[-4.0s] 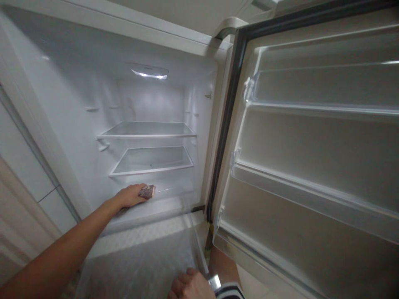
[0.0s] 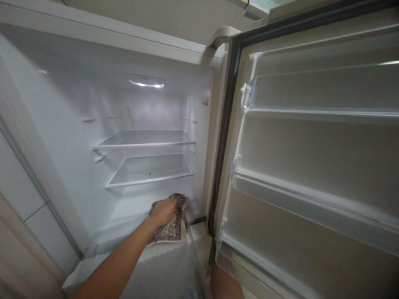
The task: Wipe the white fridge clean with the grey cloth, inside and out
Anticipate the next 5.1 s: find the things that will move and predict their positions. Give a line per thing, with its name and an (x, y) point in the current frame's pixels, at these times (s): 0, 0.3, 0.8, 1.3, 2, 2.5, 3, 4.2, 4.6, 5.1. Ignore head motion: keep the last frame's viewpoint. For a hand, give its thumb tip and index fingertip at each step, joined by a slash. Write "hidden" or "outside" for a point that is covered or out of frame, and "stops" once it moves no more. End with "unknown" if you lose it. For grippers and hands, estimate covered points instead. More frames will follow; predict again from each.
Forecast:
grey patterned cloth: (170, 221) (160, 229) (115, 248) (121, 209) (127, 254) (133, 250) hidden (135, 261) (131, 229) (151, 245)
clear plastic fridge drawer: (150, 267) (141, 279) (143, 288) (145, 298) (146, 293) (145, 289) (144, 282) (146, 273) (147, 271) (147, 268)
left hand: (174, 210)/(176, 207) (163, 214)/(165, 214) (121, 226)/(118, 229) (127, 203)/(124, 198) (135, 261)/(143, 237) (130, 266)/(147, 234) unknown

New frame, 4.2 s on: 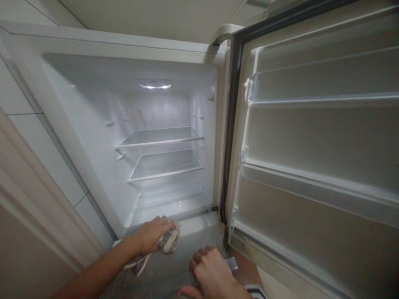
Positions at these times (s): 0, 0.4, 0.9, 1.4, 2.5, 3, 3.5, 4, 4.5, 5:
grey patterned cloth: (159, 242) (152, 216) (170, 229) (151, 270) hidden hidden (169, 264) (181, 266) (179, 275) (185, 281)
clear plastic fridge drawer: (170, 251) (169, 249) (169, 247) (169, 253) (165, 241) (165, 212) (166, 205) stops
left hand: (158, 248)/(172, 230) (154, 215)/(162, 200) (174, 232)/(184, 216) (149, 288)/(163, 272) unknown
right hand: outside/(196, 272) (181, 288)/(194, 282) (179, 297)/(194, 279) outside/(195, 278) (176, 267)/(198, 252) (169, 223)/(186, 217) (167, 269)/(176, 228) (202, 244)/(195, 236) (211, 255)/(203, 251) (215, 266)/(216, 222)

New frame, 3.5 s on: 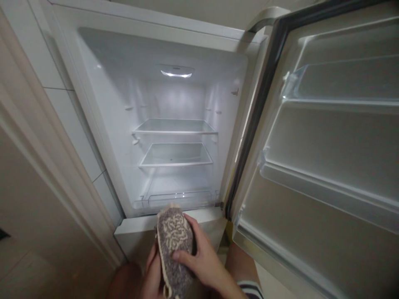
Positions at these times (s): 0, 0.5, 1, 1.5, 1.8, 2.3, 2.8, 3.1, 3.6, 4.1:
grey patterned cloth: (175, 248) (186, 252) (184, 259) (190, 266) (191, 263) (202, 263) (200, 258) (202, 257) (204, 268) (208, 276)
left hand: (176, 236)/(183, 232) (181, 243)/(182, 234) unknown
right hand: (174, 252)/(184, 216) (209, 235)/(200, 227) (217, 247)/(207, 241) (220, 257)/(223, 217) (223, 254)/(223, 247) (249, 270)/(248, 280) (246, 254)/(236, 233) (244, 256)/(235, 251) (238, 257)/(236, 252) (232, 254)/(232, 241)

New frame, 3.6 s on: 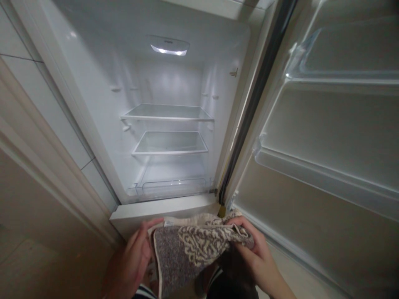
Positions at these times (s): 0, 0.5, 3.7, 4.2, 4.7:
grey patterned cloth: (196, 248) (200, 254) hidden hidden (116, 253)
clear plastic fridge drawer: (170, 181) (170, 181) (165, 210) (167, 200) (170, 178)
left hand: (147, 222)/(161, 220) (176, 243)/(171, 240) unknown
right hand: (229, 238)/(228, 233) (224, 235)/(224, 224) (183, 252)/(185, 224) (176, 228)/(176, 206) (160, 194)/(160, 178)

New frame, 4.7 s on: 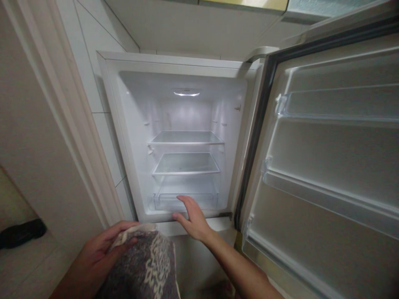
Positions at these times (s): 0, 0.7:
grey patterned cloth: (142, 264) (200, 246)
left hand: (138, 232)/(140, 229) (190, 242)/(197, 225)
right hand: (176, 213)/(177, 197) (191, 227)/(192, 221)

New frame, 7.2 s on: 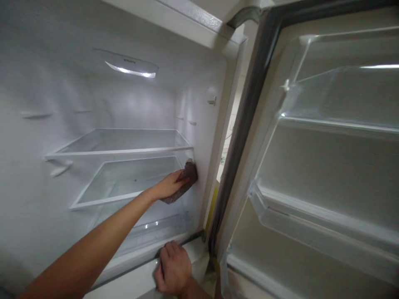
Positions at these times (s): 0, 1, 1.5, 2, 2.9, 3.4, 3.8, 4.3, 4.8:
grey patterned cloth: (182, 181) hidden hidden outside outside outside (119, 268) (174, 236) (183, 234)
right hand: (158, 271)/(160, 261) (161, 264)/(161, 260) (162, 263)/(160, 260) (165, 241)/(165, 222) (156, 260)/(154, 259) (169, 268)/(168, 258) (167, 273)/(166, 260) (165, 280)/(170, 272) (163, 284)/(165, 265)

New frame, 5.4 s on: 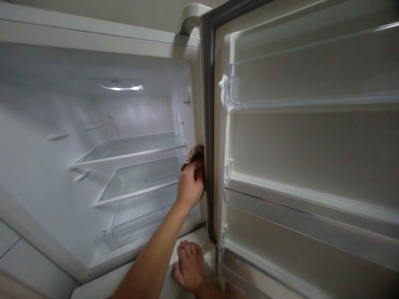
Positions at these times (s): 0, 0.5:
grey patterned cloth: (196, 161) (164, 227)
left hand: (199, 169)/(204, 163) (157, 208)/(164, 201)

